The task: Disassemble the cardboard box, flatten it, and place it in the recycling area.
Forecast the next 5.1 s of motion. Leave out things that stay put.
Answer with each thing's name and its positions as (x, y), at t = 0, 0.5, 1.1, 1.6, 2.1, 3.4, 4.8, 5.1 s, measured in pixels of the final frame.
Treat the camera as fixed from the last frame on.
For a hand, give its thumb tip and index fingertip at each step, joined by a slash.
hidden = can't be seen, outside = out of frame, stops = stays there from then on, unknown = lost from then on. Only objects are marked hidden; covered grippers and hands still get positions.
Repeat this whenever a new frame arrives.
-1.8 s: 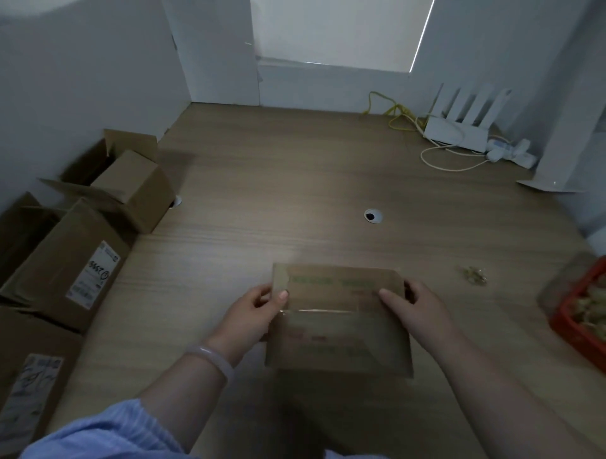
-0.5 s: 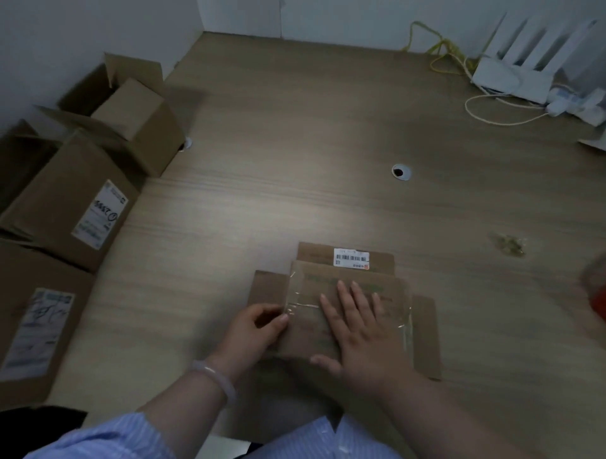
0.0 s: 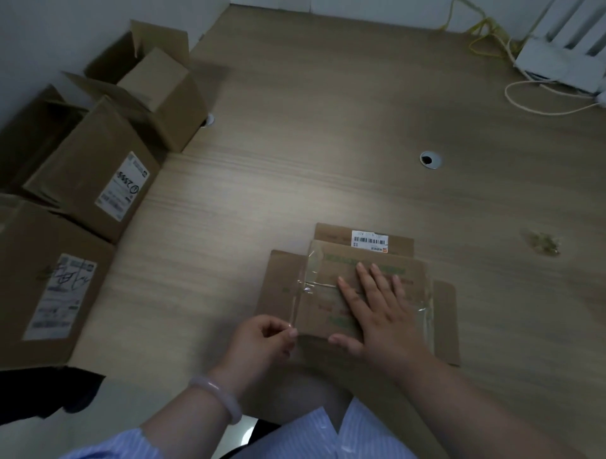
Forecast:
strip of clear packing tape: (320, 286) (320, 288) (321, 284) (316, 272) (323, 275) (321, 287) (336, 289) (359, 295)
left hand: (292, 333)/(290, 335) (299, 301)/(296, 305) (305, 293)/(299, 284) (306, 268)/(310, 258) (315, 252)/(296, 229) (303, 278)/(303, 260) (317, 272)/(319, 270) (325, 288)/(323, 283)
right hand: (329, 332)/(343, 279) (329, 335)/(342, 281) (328, 337)/(339, 282) (328, 338)/(339, 279) (326, 337)/(338, 279) (325, 337)/(352, 273) (346, 319)/(351, 275) (390, 320)/(412, 282)

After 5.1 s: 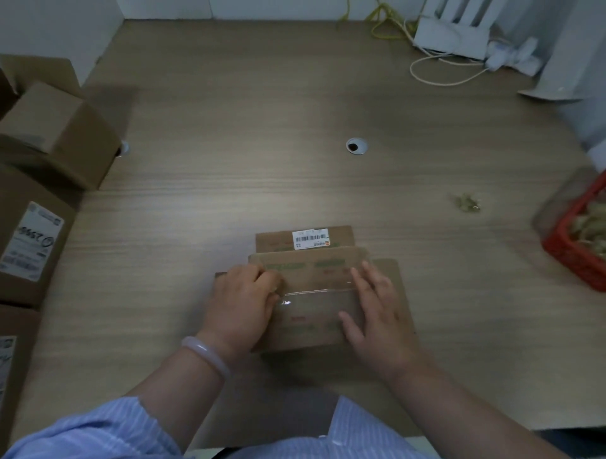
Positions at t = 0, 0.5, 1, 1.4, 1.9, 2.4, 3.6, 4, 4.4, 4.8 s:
strip of clear packing tape: (308, 295) (350, 292) (364, 297) (369, 288) (365, 286) (361, 287) (362, 291) (359, 294) (342, 299) (334, 284)
left hand: (272, 297)/(271, 293) (335, 320)/(324, 283) (341, 320)/(330, 275) (344, 319)/(334, 271) (340, 321)/(329, 279) (329, 326)/(323, 286) (344, 321)/(329, 275) (349, 320)/(334, 270) (349, 320)/(337, 273) (334, 291)/(335, 279)
right hand: (340, 312)/(354, 269) (382, 333)/(379, 326) (387, 332)/(389, 337) (398, 268)/(400, 270) (410, 257)/(406, 246) (367, 251)/(361, 251) (372, 302)/(374, 285) (378, 295)/(375, 298) (346, 298)/(343, 299) (341, 294)/(331, 291)

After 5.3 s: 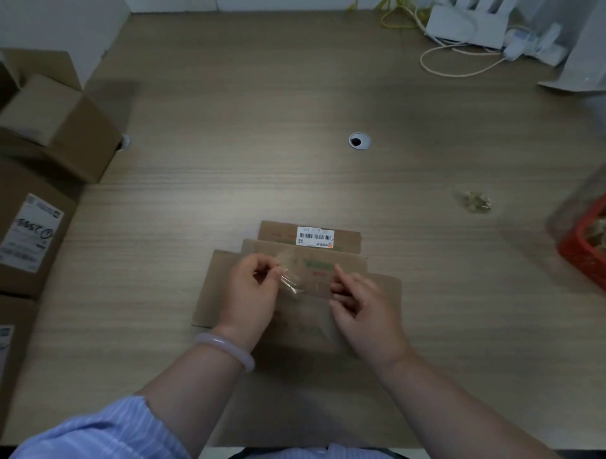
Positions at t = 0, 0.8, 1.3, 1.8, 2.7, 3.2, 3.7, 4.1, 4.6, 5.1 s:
small cardboard box with red and green print: (302, 296) (300, 289) (304, 291) (302, 293) (291, 290) (292, 289) (293, 289) (293, 287) (295, 289) (291, 285)
strip of clear packing tape: (289, 276) (298, 292) (260, 281) (270, 282) (226, 268) (229, 282) (229, 281) (197, 272) (243, 276) (271, 264)
left hand: (280, 268)/(281, 268) (306, 299)/(300, 270) (243, 284)/(242, 283) (280, 310)/(271, 292) (217, 267)/(202, 259) (227, 275)/(225, 255) (221, 280)/(223, 279) (193, 270)/(192, 263) (241, 284)/(247, 276) (265, 275)/(265, 258)
right hand: (336, 300)/(335, 266) (319, 315)/(317, 288) (321, 315)/(317, 289) (321, 315)/(317, 288) (314, 319)/(305, 283) (304, 316)/(291, 275) (277, 309)/(287, 274) (276, 305)/(286, 272) (274, 306)/(291, 268) (280, 289)/(284, 262)

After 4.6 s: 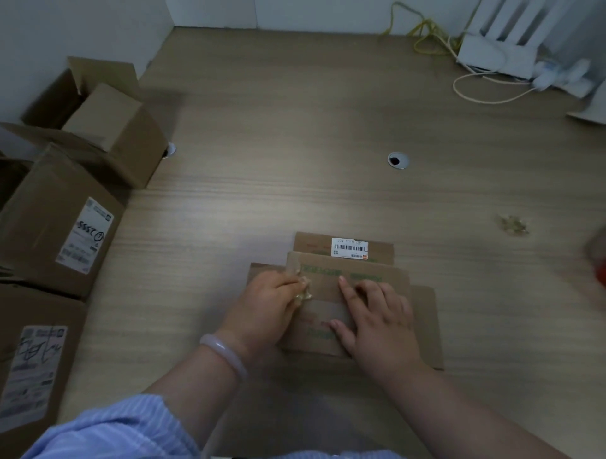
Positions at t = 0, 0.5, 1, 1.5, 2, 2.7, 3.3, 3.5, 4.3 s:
small cardboard box with red and green print: (346, 303) (340, 299) (340, 299) (340, 299) (340, 299) (340, 299) (336, 300) (335, 295) (328, 294)
strip of clear packing tape: (302, 289) (340, 279) (508, 282) outside hidden hidden hidden hidden hidden
left hand: (303, 296)/(304, 289) (331, 289)/(336, 273) (400, 305)/(412, 281) (397, 309)/(419, 291) (388, 309)/(405, 291) (383, 300)/(389, 285) (281, 289)/(276, 291) (269, 293)/(286, 300) (322, 316)/(284, 263)
right hand: (332, 320)/(346, 283) (351, 304)/(344, 277) (497, 294)/(518, 290) outside outside (585, 269)/(579, 264) (406, 312)/(398, 302) (410, 292)/(405, 308) (341, 309)/(364, 262)

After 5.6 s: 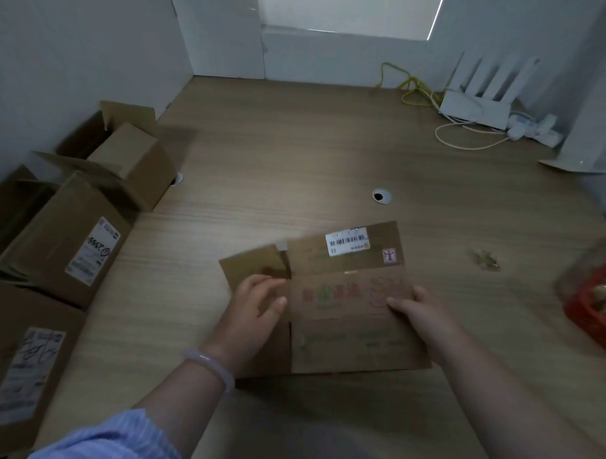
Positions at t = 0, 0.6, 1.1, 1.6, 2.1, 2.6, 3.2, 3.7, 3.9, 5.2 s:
small cardboard box with red and green print: (327, 303) (310, 331) (312, 329) (318, 334) (367, 368) outside hidden hidden hidden outside
left hand: (285, 294)/(284, 278) (308, 359)/(291, 315) (291, 337)/(287, 307) (266, 346)/(227, 320) (300, 375)/(270, 335) outside/(483, 412) unknown
right hand: (385, 302)/(386, 292) (357, 342)/(368, 311) (365, 337)/(372, 310) (383, 345)/(395, 333) (452, 399)/(472, 384) outside unknown

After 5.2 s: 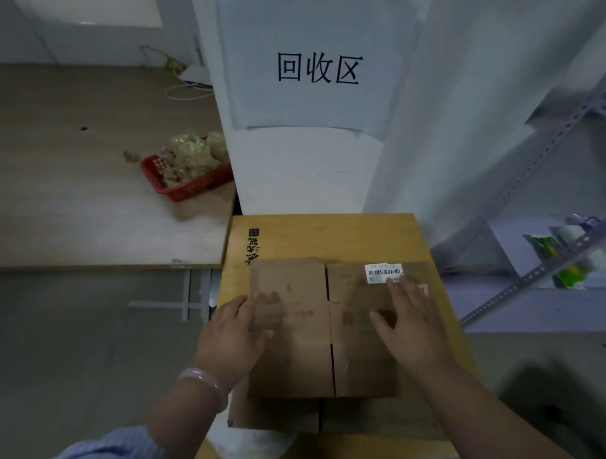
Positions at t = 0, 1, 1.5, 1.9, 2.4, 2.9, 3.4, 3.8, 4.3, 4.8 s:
left hand: (270, 323)/(255, 286) outside outside outside outside outside outside outside outside outside
right hand: (372, 307)/(393, 272) outside outside outside outside outside outside outside outside outside

